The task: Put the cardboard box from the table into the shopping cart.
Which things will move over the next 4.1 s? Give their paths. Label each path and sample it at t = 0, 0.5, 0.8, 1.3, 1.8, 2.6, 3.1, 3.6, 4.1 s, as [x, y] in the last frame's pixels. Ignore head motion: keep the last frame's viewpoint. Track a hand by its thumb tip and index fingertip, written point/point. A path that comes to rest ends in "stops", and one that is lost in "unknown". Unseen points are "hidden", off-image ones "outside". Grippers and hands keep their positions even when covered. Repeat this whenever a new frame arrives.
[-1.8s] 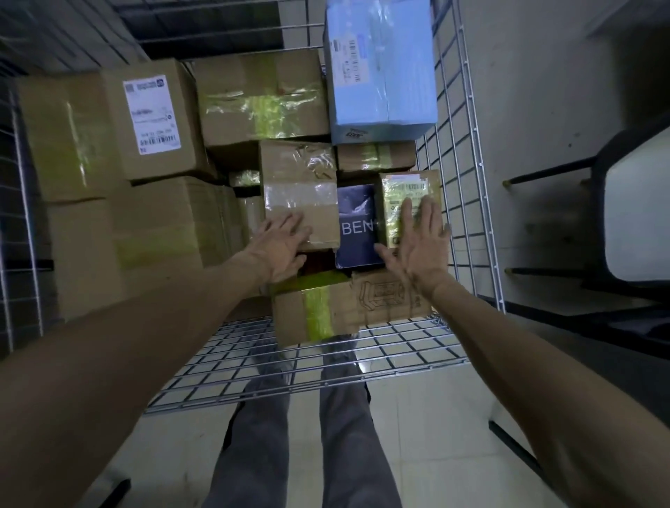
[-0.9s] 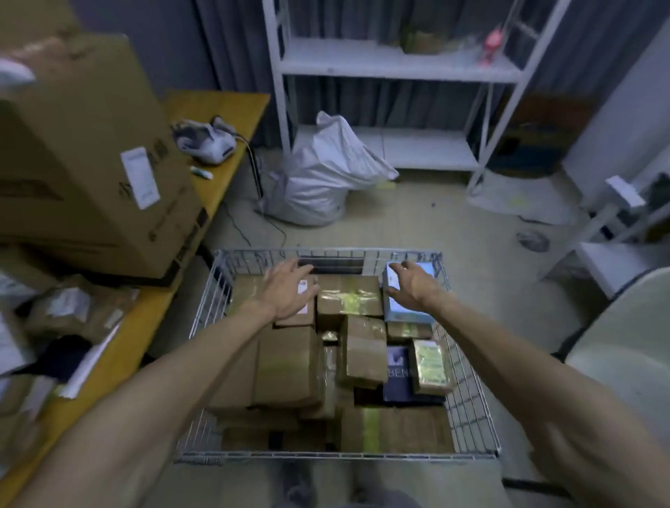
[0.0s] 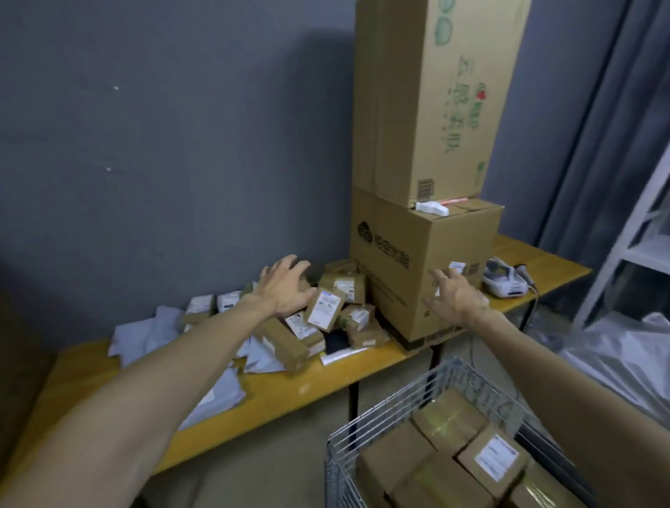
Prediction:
narrow cardboard box with label marked 3-1: [198, 310] [198, 310] [198, 310] [198, 310] [198, 310] [198, 310] [196, 310] [194, 288] [217, 240]
left hand: [315, 287]/[305, 262] [217, 260]/[212, 239] [205, 260]/[199, 241] [173, 250]/[163, 236] [133, 263]/[123, 252] [133, 322]/[127, 317] [132, 332]/[126, 328] [132, 305]/[126, 298] [154, 254]/[149, 244]
right hand: [421, 296]/[431, 269] [314, 253]/[326, 230] [286, 247]/[300, 226] [252, 234]/[262, 220] [210, 243]/[216, 227] [178, 305]/[192, 295] [180, 315]/[192, 300] [179, 292]/[189, 278] [203, 243]/[213, 228]

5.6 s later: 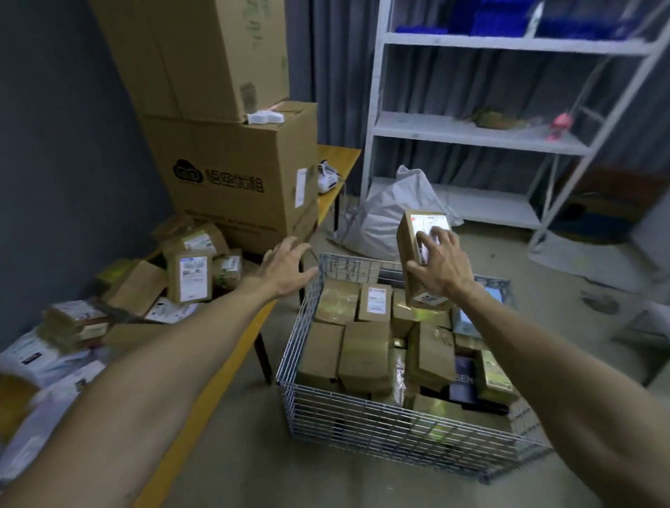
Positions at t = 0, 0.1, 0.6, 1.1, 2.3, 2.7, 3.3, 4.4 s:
narrow cardboard box with label marked 3-1: [424, 259] [447, 262] [478, 285] [449, 291] [407, 337] [405, 341] [401, 345] [400, 336]
left hand: [318, 267]/[307, 247] [340, 268]/[329, 248] [394, 274]/[386, 255] [392, 288]/[386, 276] [382, 333]/[378, 323] [380, 337]/[378, 326] [378, 338]/[378, 326] [379, 271]/[376, 257]
right hand: [406, 262]/[420, 234] [430, 264]/[444, 238] [461, 283]/[476, 263] [435, 291]/[449, 275] [394, 339]/[403, 328] [393, 342]/[401, 334] [390, 349]/[397, 338] [412, 267]/[421, 260]

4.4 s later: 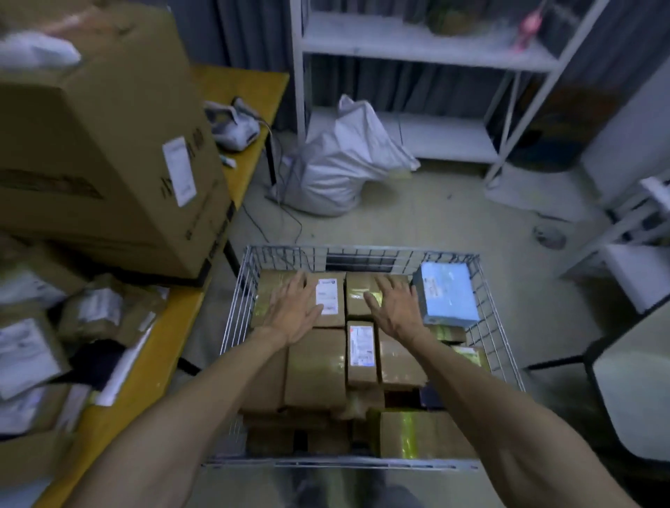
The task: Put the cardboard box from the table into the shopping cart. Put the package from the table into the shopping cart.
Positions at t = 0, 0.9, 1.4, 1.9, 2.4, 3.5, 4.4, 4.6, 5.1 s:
small flat cardboard box with white label: [25, 354] [25, 354] [25, 354] [25, 354] [25, 354] [25, 354] [21, 392] [24, 395] [18, 383]
left hand: [320, 303]/[315, 277] outside outside outside outside outside outside outside outside
right hand: [366, 291]/[377, 273] [118, 260]/[129, 192] outside outside outside outside outside outside outside

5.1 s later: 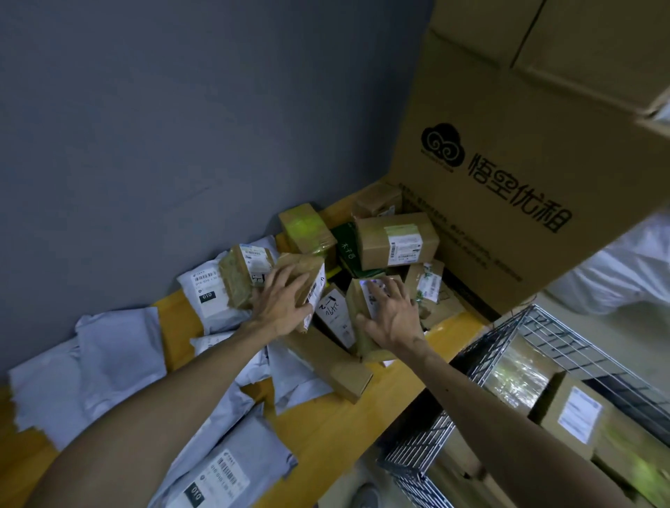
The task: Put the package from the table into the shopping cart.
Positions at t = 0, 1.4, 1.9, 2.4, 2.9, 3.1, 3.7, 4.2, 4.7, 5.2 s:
small brown box with clear tape: [298, 287] [609, 425] outside outside outside outside [653, 444] [648, 446] stops
small flat cardboard box with white label: [375, 314] outside outside outside outside outside outside outside stops
left hand: [310, 306]/[305, 271] [643, 492]/[662, 440] outside outside outside outside outside [661, 463]/[669, 449] [666, 476]/[669, 454] outside
right hand: [356, 316]/[368, 284] outside outside outside outside outside outside outside outside outside

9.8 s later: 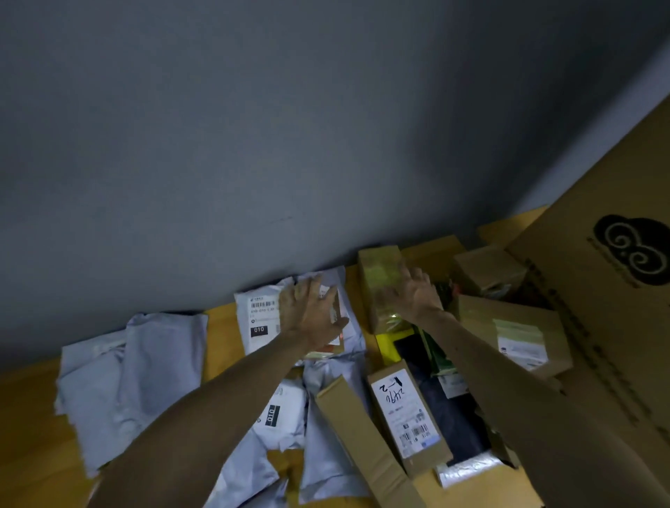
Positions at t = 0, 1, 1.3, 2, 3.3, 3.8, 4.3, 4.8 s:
small box with white label and red marking: [313, 319] [275, 330] [270, 326] [270, 327] [268, 302] [228, 356] outside outside
cardboard box with yellow tape: [383, 285] [354, 292] [353, 291] [358, 292] [369, 281] [401, 353] outside outside
left hand: [346, 316]/[333, 285] [296, 337]/[281, 308] [312, 336]/[277, 299] [309, 350]/[292, 305] [297, 326]/[269, 281] [259, 400]/[234, 322] outside/[404, 490] outside
right hand: [383, 287]/[404, 258] [334, 315]/[352, 278] [334, 312]/[346, 277] [343, 311]/[355, 277] [354, 311]/[369, 271] [359, 424]/[400, 346] outside unknown

